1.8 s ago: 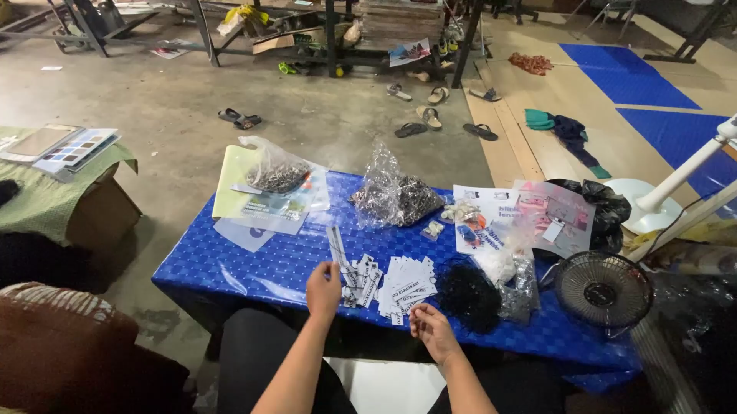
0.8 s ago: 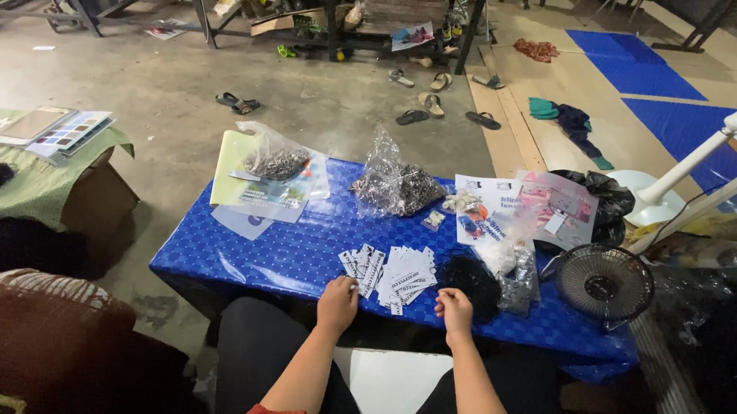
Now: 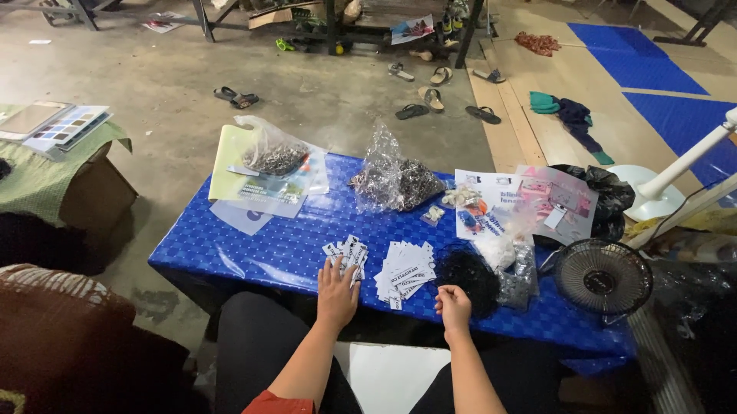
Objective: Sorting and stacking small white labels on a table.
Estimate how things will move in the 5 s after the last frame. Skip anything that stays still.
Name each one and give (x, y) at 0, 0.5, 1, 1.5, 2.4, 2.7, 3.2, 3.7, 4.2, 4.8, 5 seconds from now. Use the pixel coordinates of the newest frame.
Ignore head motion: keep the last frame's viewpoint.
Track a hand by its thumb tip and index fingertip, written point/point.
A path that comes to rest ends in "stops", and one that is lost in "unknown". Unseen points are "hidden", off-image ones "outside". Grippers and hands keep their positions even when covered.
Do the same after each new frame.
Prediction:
thin black string: hidden hidden hidden hidden (459, 284) (450, 286) (448, 282) (449, 270) (423, 282) stops
left hand: (359, 283)/(357, 267) (363, 287)/(361, 274) (395, 299)/(407, 295) (436, 294)/(446, 276) (450, 272)/(448, 275) (448, 281)/(446, 284) (437, 279)/(434, 284) (428, 248)/(428, 252) (384, 278)/(389, 278) (388, 288)/(387, 290) (387, 288)/(386, 291)
right hand: (442, 290)/(436, 290) (465, 289)/(472, 274) (464, 292)/(462, 284) (460, 286)/(457, 280) (473, 291)/(469, 285) (449, 293)/(445, 274) (459, 286)/(456, 283) (470, 287)/(467, 284) (457, 284)/(453, 282) (459, 284)/(460, 284) (460, 282)/(461, 282)

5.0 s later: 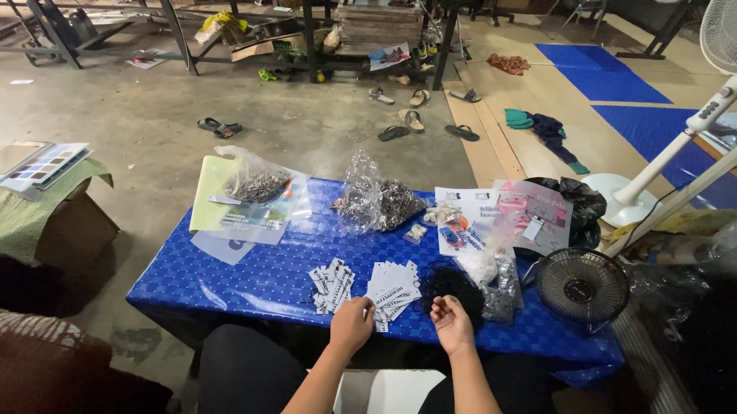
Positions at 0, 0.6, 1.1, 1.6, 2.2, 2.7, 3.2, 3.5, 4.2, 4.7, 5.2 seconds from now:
white printed label: hidden hidden (372, 307) (372, 307) (372, 307) (370, 306) (369, 304) (363, 305) (371, 294) (384, 333) (389, 332)
thin black string: (409, 302) (392, 306) (386, 302) (396, 304) (423, 303) (423, 306) (422, 307) (422, 307) (417, 307) (394, 317) (393, 314)
left hand: (373, 309)/(372, 311) (392, 312)/(391, 313) (359, 298)/(362, 296) (359, 312)/(360, 311) (376, 334)/(381, 324) (375, 331)/(378, 322) (373, 314)/(373, 311) (357, 310)/(358, 314) (363, 310)/(364, 308) (386, 342)/(389, 343) (394, 347)/(386, 314)
right hand: (445, 298)/(446, 298) (393, 315)/(386, 302) (411, 310)/(406, 308) (430, 305)/(425, 303) (437, 297)/(433, 299) (434, 302)/(432, 302) (434, 302)/(431, 303) (433, 302)/(430, 304) (430, 305)/(426, 302) (397, 316)/(398, 320) (400, 319)/(397, 322)

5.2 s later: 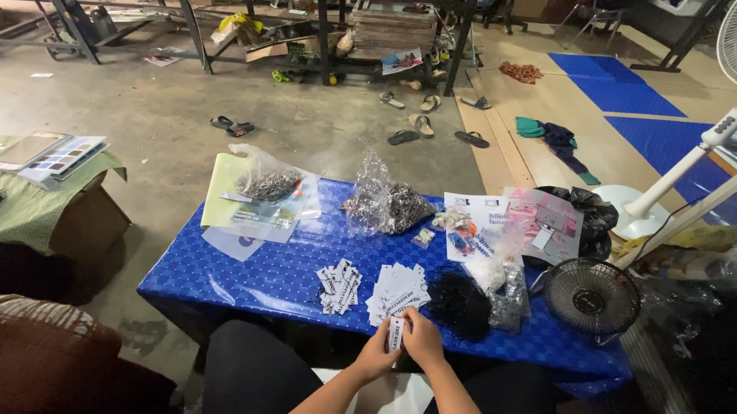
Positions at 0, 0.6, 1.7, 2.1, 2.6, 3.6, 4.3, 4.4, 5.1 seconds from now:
white printed label: (395, 334) (388, 336) (387, 337) (389, 338) (388, 338) (385, 340) (393, 337) (397, 334) (424, 323)
thin black string: (400, 315) (394, 319) (393, 319) (396, 317) (395, 317) (390, 326) (389, 314) (389, 312) (390, 302)
left hand: (399, 349)/(392, 316) (394, 342)/(392, 317) (394, 341)/(396, 318) (394, 344)/(401, 318) (387, 349)/(399, 313) (387, 328)/(388, 331) (373, 310)/(372, 317) (368, 306)/(368, 315) (349, 300)/(353, 306)
right hand: (406, 321)/(403, 323) (397, 322)/(398, 330) (402, 325)/(394, 326) (404, 327)/(399, 326) (402, 327)/(395, 320) (390, 327)/(395, 330) (403, 319)/(406, 321) (409, 315)/(411, 318) (431, 304)/(433, 303)

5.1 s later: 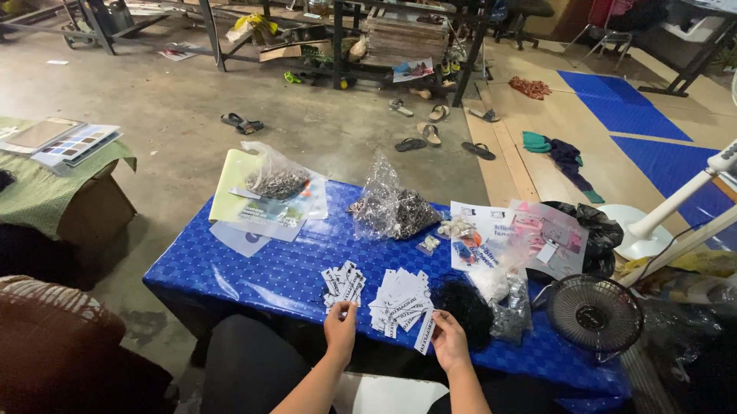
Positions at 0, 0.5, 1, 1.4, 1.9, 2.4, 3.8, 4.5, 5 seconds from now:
white printed label: (426, 331) (402, 340) (390, 344) (375, 337) (364, 328) (361, 324) (366, 318) (384, 339) (387, 340)
thin black string: (394, 308) (399, 321) (397, 326) (389, 322) (383, 319) (386, 314) (382, 325) (392, 322) (395, 319)
left hand: (354, 303)/(357, 310) (394, 328)/(391, 316) (398, 333)/(399, 330) (378, 315)/(380, 315) (364, 307)/(366, 308) (366, 307)/(365, 308) (369, 313)/(363, 309) (379, 316)/(384, 312) (381, 317)/(384, 314)
right hand: (434, 313)/(436, 312) (413, 321)/(416, 322) (399, 329)/(405, 331) (398, 330)/(398, 327) (401, 330)/(401, 333) (411, 322)/(411, 325) (390, 337)/(393, 338) (402, 329)/(404, 333) (413, 320)/(411, 323)

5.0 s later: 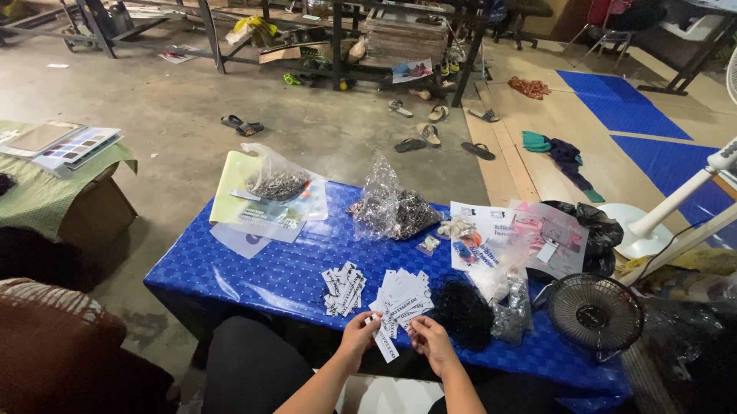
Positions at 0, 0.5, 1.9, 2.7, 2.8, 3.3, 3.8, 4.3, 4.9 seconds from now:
white printed label: (385, 342) (384, 343) (342, 282) (348, 293) stops
white printed label: hidden hidden hidden (407, 308) (407, 308) (407, 308) (406, 308) (412, 308) (388, 305)
left hand: (380, 319)/(383, 316) (382, 321)/(385, 318) (334, 292)/(334, 284) (360, 323)/(360, 304) (371, 325)/(374, 304) (373, 346)/(391, 323) (374, 346)/(391, 322) (374, 345)/(390, 322) (387, 332)/(387, 329)
right hand: (412, 321)/(410, 325) (391, 337)/(393, 342) (407, 324)/(402, 327) (413, 328)/(406, 328) (414, 327)/(407, 312) (407, 336)/(401, 315) (401, 336)/(405, 314) (418, 318)/(413, 312) (389, 330)/(386, 317)

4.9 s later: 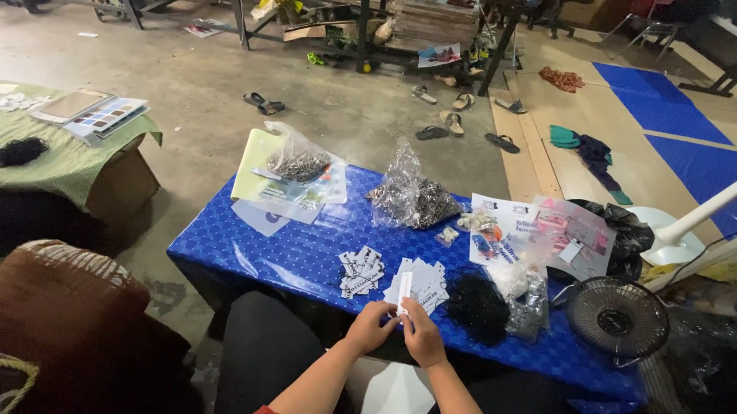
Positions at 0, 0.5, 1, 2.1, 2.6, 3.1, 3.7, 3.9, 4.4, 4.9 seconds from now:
white printed label: (404, 292) (411, 290) (420, 287) stops
thin black string: hidden hidden hidden hidden (474, 312) (466, 302) (407, 313) (408, 315) (410, 309) (425, 304)
left hand: (400, 319)/(400, 316) (394, 320)/(397, 319) (393, 328)/(400, 320) (411, 335)/(415, 319) (422, 330)/(422, 320) (421, 327)/(422, 315) (405, 322)/(408, 314) (404, 321)/(404, 317) (399, 313)/(398, 313) (390, 303)/(389, 303)
right hand: (402, 316)/(399, 303) (409, 319)/(405, 304) (463, 311)/(465, 299) (475, 313)/(476, 312) (474, 313)/(474, 314) (471, 304)/(470, 303) (411, 316)/(408, 314) (412, 316)/(410, 315) (422, 314)/(418, 313) (463, 310)/(460, 309)

